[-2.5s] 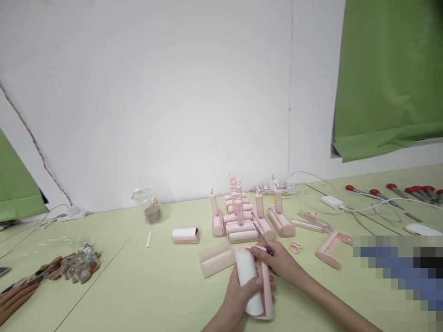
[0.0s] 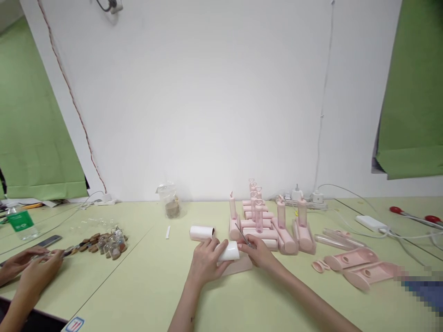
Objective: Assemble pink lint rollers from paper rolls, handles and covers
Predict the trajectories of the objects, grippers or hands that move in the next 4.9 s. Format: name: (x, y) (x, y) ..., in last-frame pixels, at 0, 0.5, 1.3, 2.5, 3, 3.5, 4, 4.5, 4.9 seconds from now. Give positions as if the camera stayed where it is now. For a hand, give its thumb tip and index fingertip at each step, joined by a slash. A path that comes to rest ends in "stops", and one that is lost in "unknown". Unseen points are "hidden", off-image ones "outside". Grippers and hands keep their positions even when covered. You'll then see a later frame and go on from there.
small screwdriver: (242, 234) (241, 236) (242, 237) (257, 231) (245, 235) (248, 239) (251, 243) (254, 247) (273, 236)
white paper roll: (227, 251) (230, 252) (233, 255) (226, 244) (243, 264) (248, 273) (240, 258) (208, 241) (248, 280)
left hand: (229, 260)/(227, 243) (233, 261)/(231, 244) (234, 264)/(233, 246) (231, 245)/(224, 234) (248, 272)/(244, 247) (252, 280)/(247, 258) (246, 265)/(239, 246) (212, 242)/(207, 228) (248, 293)/(243, 264)
right hand: (237, 244)/(238, 246) (242, 249)/(239, 245) (244, 252)/(241, 248) (255, 223)/(245, 228) (239, 233)/(240, 237) (238, 248)/(243, 263) (249, 256)/(239, 227) (251, 247)/(248, 250) (270, 231)/(266, 232)

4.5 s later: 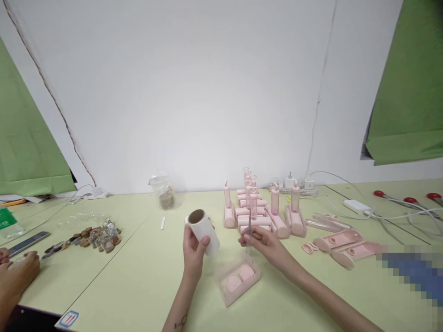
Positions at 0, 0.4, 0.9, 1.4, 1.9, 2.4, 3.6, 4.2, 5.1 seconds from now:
small screwdriver: (249, 235) (268, 224) (242, 251) (244, 247) (271, 247) (283, 268) (278, 278) (257, 234) (266, 248)
white paper roll: (204, 231) (243, 266) (241, 271) (235, 266) (224, 261) (193, 227) stops
translucent roller cover: (238, 280) (238, 280) (238, 280) (238, 280) (232, 272) (197, 235) (192, 233) stops
pink roller housing: (229, 214) (229, 214) (229, 214) (229, 214) (229, 214) (229, 214) (229, 216) (233, 244) (230, 234)
translucent roller cover: (229, 222) (229, 222) (229, 222) (229, 222) (229, 222) (229, 222) (231, 225) (229, 252) hidden
clear pink tube handle: (227, 197) (227, 197) (227, 197) (227, 197) (227, 197) (227, 197) (227, 200) (249, 234) (249, 246)
pink handle insert with loop: (226, 185) (226, 185) (226, 185) (226, 185) (226, 185) (226, 185) (225, 186) (264, 232) (267, 252)
left hand: (207, 233)/(202, 219) (243, 278)/(238, 251) (242, 281)/(237, 255) (235, 281)/(223, 248) (221, 267)/(220, 253) (193, 236)/(195, 221) (230, 219)/(225, 212) (230, 257)/(235, 236) (242, 257)/(243, 231)
right hand: (246, 235)/(243, 238) (265, 219)/(261, 220) (246, 254)/(246, 254) (247, 257)/(250, 263) (261, 251)/(270, 261) (280, 262)/(286, 281) (274, 270)/(286, 282) (264, 241)/(269, 256) (262, 254)/(259, 245)

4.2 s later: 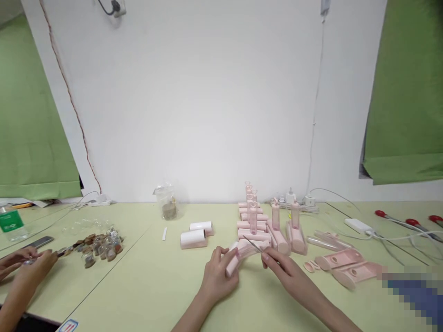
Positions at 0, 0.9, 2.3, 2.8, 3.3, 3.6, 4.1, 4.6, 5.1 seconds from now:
small screwdriver: (258, 247) (266, 262) hidden (326, 240) (326, 227) (275, 251) (282, 235) (284, 259) (320, 232)
white paper roll: hidden hidden (231, 271) (233, 287) (228, 283) (258, 280) (252, 255) (249, 271) (221, 254)
pink roller housing: (234, 258) (232, 247) (236, 259) (237, 274) (230, 271) (254, 268) (258, 250) (264, 269) (234, 249)
translucent roller cover: (230, 267) hidden (230, 272) (235, 290) (227, 289) (257, 283) (259, 272) stops
clear pink tube handle: (250, 248) (250, 258) (263, 281) (230, 255) (229, 251) (254, 246) (284, 236) (288, 261) (333, 234)
pink handle insert with loop: (265, 246) (268, 265) (301, 281) (319, 238) hidden hidden hidden hidden hidden
left hand: (231, 271)/(236, 250) (243, 272)/(244, 245) (276, 294)/(260, 294) (233, 236)/(229, 240) (226, 291)/(223, 251) (249, 293)/(238, 253) (226, 261)/(215, 242) (259, 249)/(258, 258) (228, 235)/(228, 245)
right hand: (264, 255)/(269, 271) (263, 269)/(260, 260) (277, 269)/(287, 288) (327, 246)/(342, 247) (320, 228)/(337, 234) (262, 257)/(262, 242) (279, 231)/(272, 228) (270, 254)/(270, 262) (304, 229)/(305, 229)

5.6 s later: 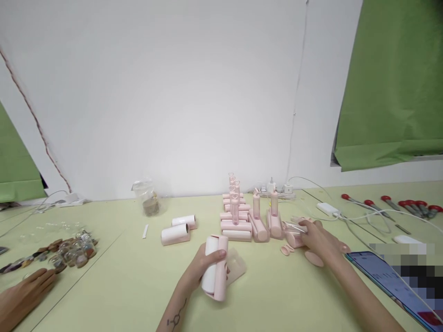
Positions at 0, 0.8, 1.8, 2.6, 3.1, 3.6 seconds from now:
small screwdriver: (298, 228) (255, 256) (242, 264) (243, 245) (244, 245) (249, 242)
white paper roll: (210, 266) (208, 257) (223, 270) (226, 279) (230, 275) (231, 277)
pink roller housing: (221, 267) (219, 258) (229, 276) (240, 282) (243, 279) (246, 282)
clear pink tube handle: (306, 224) (299, 230) stops
left hand: (227, 252)/(222, 251) (221, 244)/(213, 242) (233, 263)/(226, 261) (240, 265)/(234, 257) (241, 262)/(234, 253) (246, 269)/(239, 256)
right hand: (306, 232)/(300, 225) (253, 260)/(250, 259) (255, 275)/(236, 250) (234, 256)/(233, 238) (237, 248)/(235, 247) (239, 249)/(243, 252)

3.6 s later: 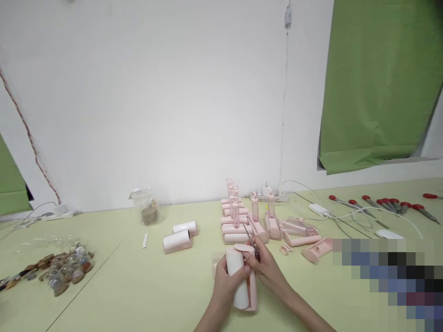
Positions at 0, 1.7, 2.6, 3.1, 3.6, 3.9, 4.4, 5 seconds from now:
small screwdriver: (253, 243) (302, 212) (239, 264) (241, 265) (246, 237) (247, 214) (230, 232) (273, 226)
white paper roll: (237, 278) (199, 253) (213, 253) (214, 254) (209, 254) (222, 236) (230, 244) (237, 266)
pink roller housing: (252, 281) (299, 238) (300, 230) stops
translucent roller cover: (217, 265) (217, 265) (217, 265) (217, 265) (217, 265) (217, 265) (217, 265) (240, 274)
round pink end cap: hidden hidden (218, 244) (219, 245) (235, 263) (235, 263) (235, 263) hidden
left hand: (251, 268)/(244, 257) (210, 235)/(204, 235) (216, 258)/(215, 246) (217, 259)/(215, 246) (212, 260)/(211, 246) (224, 243)/(224, 229) (237, 252)/(232, 235) (248, 285)/(244, 253)
right hand: (244, 250)/(247, 252) (298, 212)/(295, 207) (240, 265)/(230, 259) (240, 265)/(230, 260) (251, 240)/(245, 240) (251, 212)/(252, 211) (230, 239)/(230, 246) (280, 215)/(277, 220)

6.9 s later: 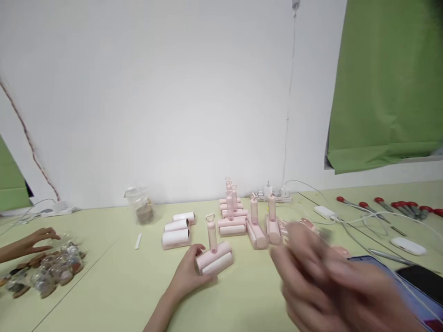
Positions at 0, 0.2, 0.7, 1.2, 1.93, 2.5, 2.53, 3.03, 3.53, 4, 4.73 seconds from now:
small screwdriver: (236, 233) (235, 235) (246, 249) (241, 266) (257, 277) hidden hidden hidden hidden (254, 230) (249, 249)
pink lint roller with clear handle: (214, 255) (213, 256) (202, 261) (203, 265) (212, 271) (209, 264) (206, 264) (215, 268) (217, 267) (225, 233) (230, 285)
translucent roller cover: (218, 267) (216, 270) (192, 273) (193, 279) (203, 284) (199, 274) (197, 275) (216, 282) (220, 280) (215, 262) (205, 258)
pink handle insert with loop: (210, 219) (210, 220) (225, 246) (240, 265) (263, 277) (275, 283) (275, 272) (288, 229) hidden hidden hidden
left hand: (211, 272)/(204, 249) (222, 251)/(212, 227) (222, 248)/(221, 254) (233, 270)/(238, 270) (250, 282)/(251, 288) (244, 284)/(242, 291) (241, 277)/(238, 284) (228, 253)/(219, 241) (211, 293)/(205, 264) (208, 279)/(202, 252) (227, 260)/(231, 271)
right hand: (304, 258)/(291, 274) (236, 238)/(230, 237) (241, 248)/(239, 245) (236, 267)/(237, 265) (258, 280)/(259, 286) (257, 266)/(273, 282) (261, 253)/(271, 269) (287, 223)/(293, 232) unknown

